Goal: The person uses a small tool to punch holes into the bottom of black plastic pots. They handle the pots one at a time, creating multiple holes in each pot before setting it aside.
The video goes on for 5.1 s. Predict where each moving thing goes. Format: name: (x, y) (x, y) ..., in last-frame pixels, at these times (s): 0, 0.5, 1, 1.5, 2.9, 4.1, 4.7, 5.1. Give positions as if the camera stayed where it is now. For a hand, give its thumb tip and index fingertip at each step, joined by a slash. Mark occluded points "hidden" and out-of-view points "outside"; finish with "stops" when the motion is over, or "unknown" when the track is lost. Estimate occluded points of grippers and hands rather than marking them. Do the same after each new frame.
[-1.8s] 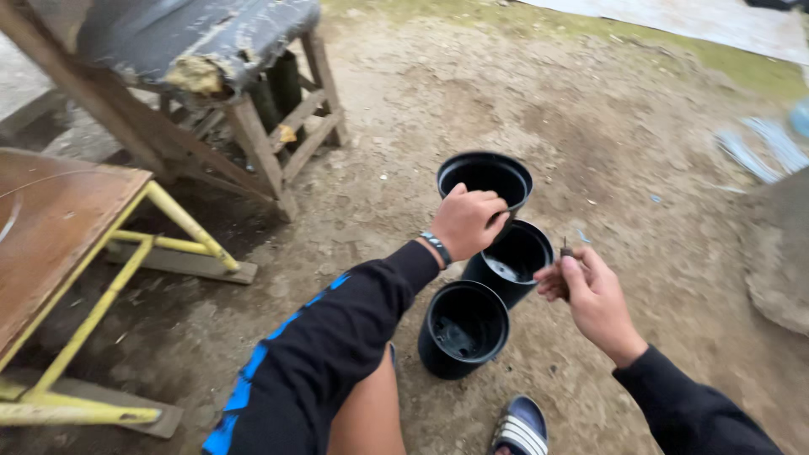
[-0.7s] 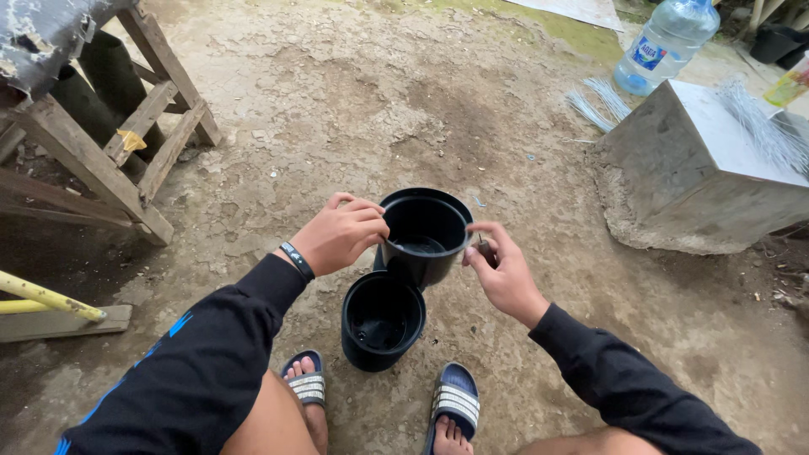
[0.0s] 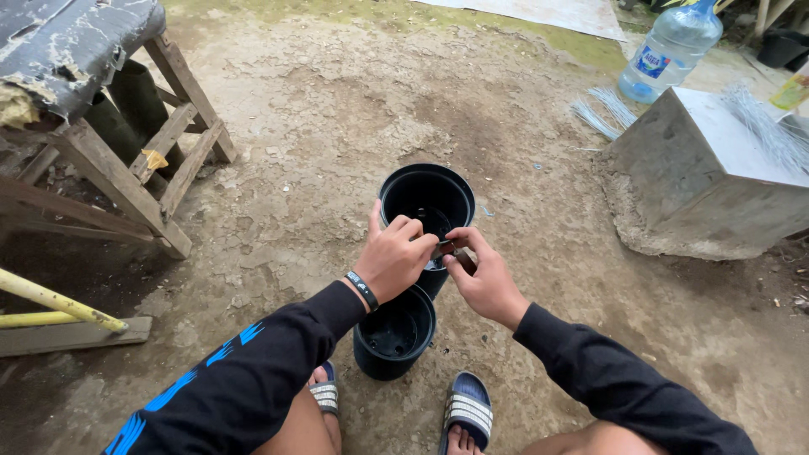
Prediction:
small hole-punching awl: (463, 259) (468, 261) (467, 260) (462, 262) hidden (449, 242) (441, 250) (456, 280)
black plastic pot: (426, 211) (430, 217) (430, 217) (427, 218) (425, 208) (420, 189) (416, 198) (360, 167)
left hand: (431, 250)/(432, 247) (437, 255)/(436, 250) (435, 254)/(433, 248) (433, 250)/(430, 246) (436, 239)/(431, 240) (434, 230)/(431, 230) (429, 237)/(424, 239) (384, 211)/(380, 214)
right hand: (448, 259)/(449, 239) (452, 259)/(455, 245) (450, 259)/(453, 244) (445, 262)/(449, 233) (453, 253)/(451, 222) (442, 248)/(454, 236) (446, 252)/(438, 262) (457, 288)/(464, 294)

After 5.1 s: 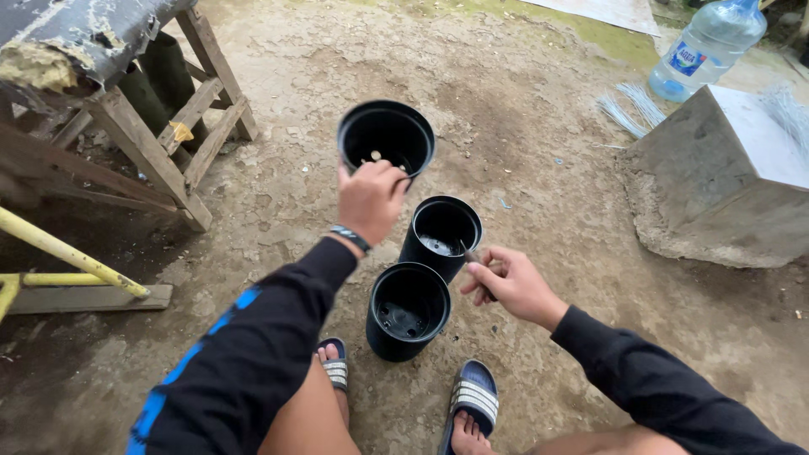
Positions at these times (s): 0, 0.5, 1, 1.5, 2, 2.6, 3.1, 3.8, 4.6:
small hole-punching awl: (474, 260) (527, 308) (496, 318) (476, 328) (474, 327) (468, 316) (475, 320) hidden hidden
black plastic pot: (386, 143) (428, 298) (412, 306) (412, 306) (412, 306) (412, 306) (412, 306) (488, 345) (526, 237)
stack of black plastic pots: (407, 311) (407, 311) (407, 311) (407, 311) (407, 311) (407, 311) (407, 311) (490, 299) (528, 237)
left hand: (408, 187)/(403, 190) (413, 333)/(407, 329) (430, 265)/(437, 253) (431, 256)/(427, 257) (442, 262)/(441, 262) (451, 264)/(445, 262) (411, 268)/(401, 230) (451, 339)/(464, 300) (504, 256)/(490, 212)
right hand: (475, 268)/(481, 275) (526, 304)/(527, 313) (497, 319)/(502, 328) (476, 332)/(484, 339) (473, 332)/(483, 339) (470, 322)/(477, 328) (474, 318)/(472, 324) (470, 315)/(462, 324) (536, 272)/(529, 277)

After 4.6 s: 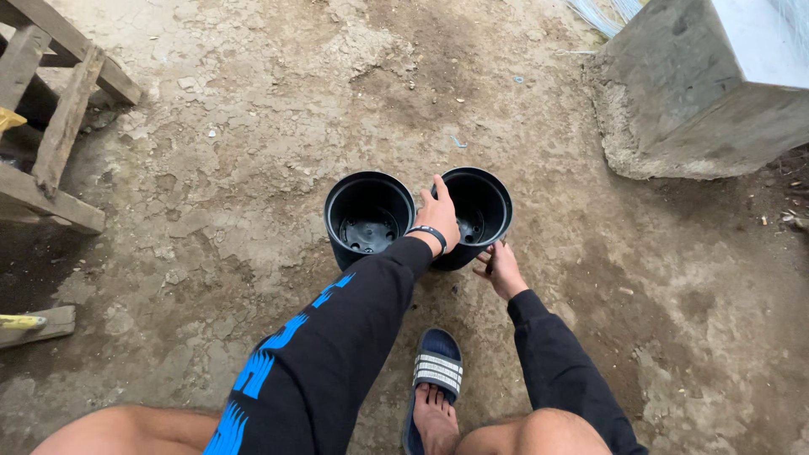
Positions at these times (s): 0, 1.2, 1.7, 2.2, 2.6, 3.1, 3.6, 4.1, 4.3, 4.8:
small hole-punching awl: hidden hidden (398, 302) (407, 294) (415, 287) (429, 274) (397, 255) (387, 251) stops
black plastic pot: (473, 210) (444, 288) (446, 319) stops
stack of black plastic pots: (466, 231) (407, 360) (408, 423) stops
black plastic pot: (369, 216) (353, 288) (349, 308) (349, 306) (351, 310) (366, 316) (369, 271) (364, 268) stops
stack of black plastic pots: (367, 238) (344, 318) (332, 359) (328, 370) (298, 418) stops
left hand: (451, 228)/(431, 174) (356, 338)/(362, 329) (342, 348)/(341, 346) (344, 352)/(339, 351) (351, 356)/(344, 346) (351, 298)/(352, 281) (366, 248)/(365, 231) (364, 253)/(361, 237) stops
right hand: (493, 233)/(486, 237) (436, 249)/(449, 231) (383, 319)/(395, 299) (379, 358)/(385, 349) (380, 361)/(381, 352) (393, 298)/(428, 288) (393, 272)/(401, 208) (388, 265)/(386, 210) stops

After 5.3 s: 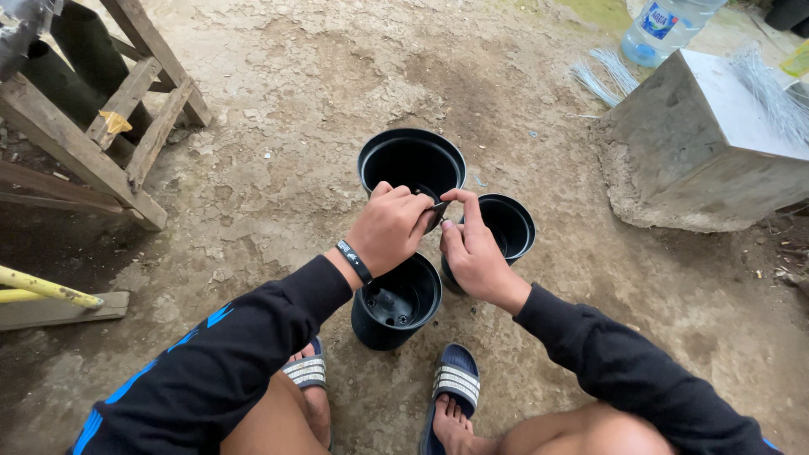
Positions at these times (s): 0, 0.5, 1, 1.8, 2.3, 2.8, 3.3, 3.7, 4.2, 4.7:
small hole-punching awl: (445, 220) (442, 214) (449, 223) (449, 219) (448, 226) (460, 237) (466, 242) (498, 251) (492, 251) (503, 237)
black plastic pot: (411, 174) (415, 164) (412, 165) (414, 161) (378, 167) (419, 220) (417, 258) (429, 253) (421, 256) (411, 229)
left hand: (431, 216)/(430, 211) (435, 213)/(434, 208) (429, 216)/(428, 215) (422, 214)/(423, 212) (404, 195)/(399, 194) (425, 241)/(426, 236) (423, 254)/(419, 236) (367, 231)/(385, 210) (370, 234)/(381, 230) (391, 238)/(396, 230)
right hand: (444, 225)/(443, 200) (442, 217)/(446, 199) (436, 220)/(451, 206) (441, 218)/(448, 223) (444, 229)/(448, 227) (435, 235)/(437, 234) (446, 242)/(444, 244) (476, 250)/(474, 249) (469, 253)/(468, 254) (480, 233)/(483, 209)

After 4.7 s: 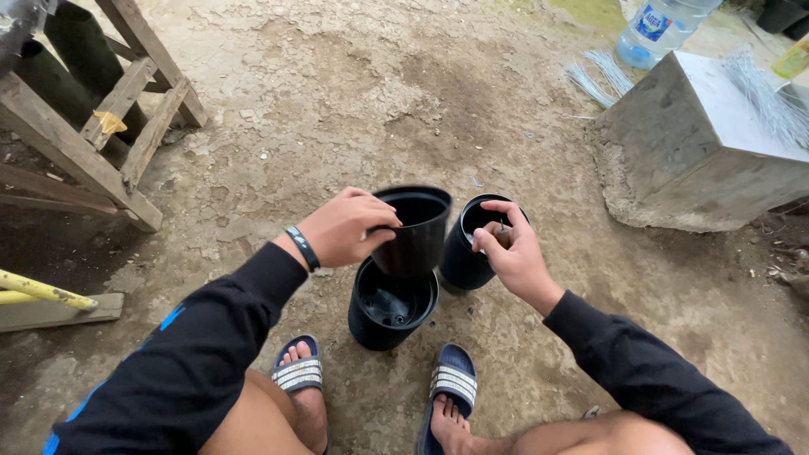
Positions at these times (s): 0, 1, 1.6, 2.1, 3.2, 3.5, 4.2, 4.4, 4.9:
small hole-punching awl: (502, 236) (476, 232) (451, 231) (442, 225) (440, 226) (437, 225) (440, 224) (444, 230) (460, 235)
black plastic pot: (410, 229) (419, 215) (410, 212) (411, 208) (408, 200) (404, 181) (408, 159) (406, 162) (400, 214)
left hand: (390, 238)/(395, 230) (425, 242)/(421, 237) (426, 223)/(423, 218) (429, 226)/(424, 220) (431, 223)/(426, 220) (431, 223)/(422, 225) (425, 224)/(416, 223) (420, 224)/(413, 224) (418, 219)/(415, 214)
right hand: (478, 233)/(481, 209) (455, 230)/(454, 230) (443, 238)/(437, 205) (442, 233)/(436, 204) (440, 232)/(436, 210) (435, 231)/(436, 215) (444, 221)/(431, 238) (433, 231)/(442, 235) (440, 235)/(445, 210)

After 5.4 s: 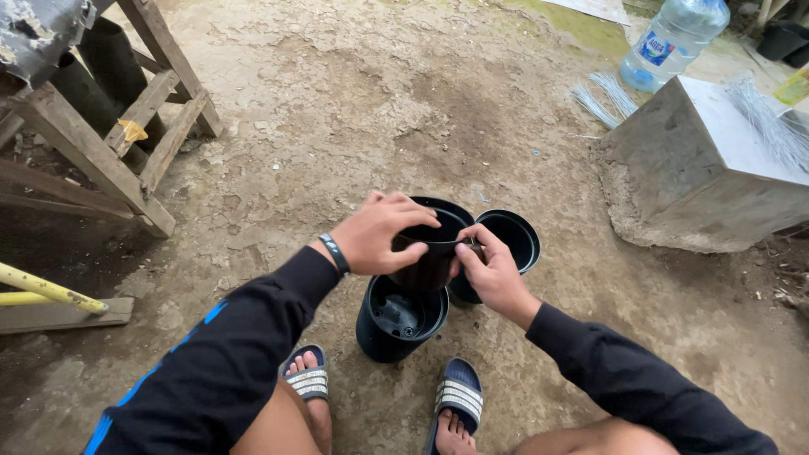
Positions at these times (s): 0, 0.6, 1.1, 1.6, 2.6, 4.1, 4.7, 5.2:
small hole-punching awl: (475, 249) (487, 260) (472, 257) (473, 258) (457, 246) (455, 235) (477, 237) (521, 246)
black plastic pot: (427, 241) (415, 199) (432, 201) (433, 201) (435, 224) (440, 183) (467, 173) (525, 186)
left hand: (418, 252)/(430, 229) (410, 244)/(413, 243) (433, 245)/(436, 248) (439, 249)/(434, 245) (443, 237)/(439, 235) (449, 233)/(444, 237) (472, 223)/(469, 224) (519, 232)/(515, 231)
right hand: (459, 247)/(457, 244) (467, 261)/(473, 224) (454, 259)/(456, 237) (455, 259)/(457, 238) (454, 252)/(453, 216) (452, 238)/(454, 228) (469, 242)/(473, 243) (523, 249)/(513, 260)

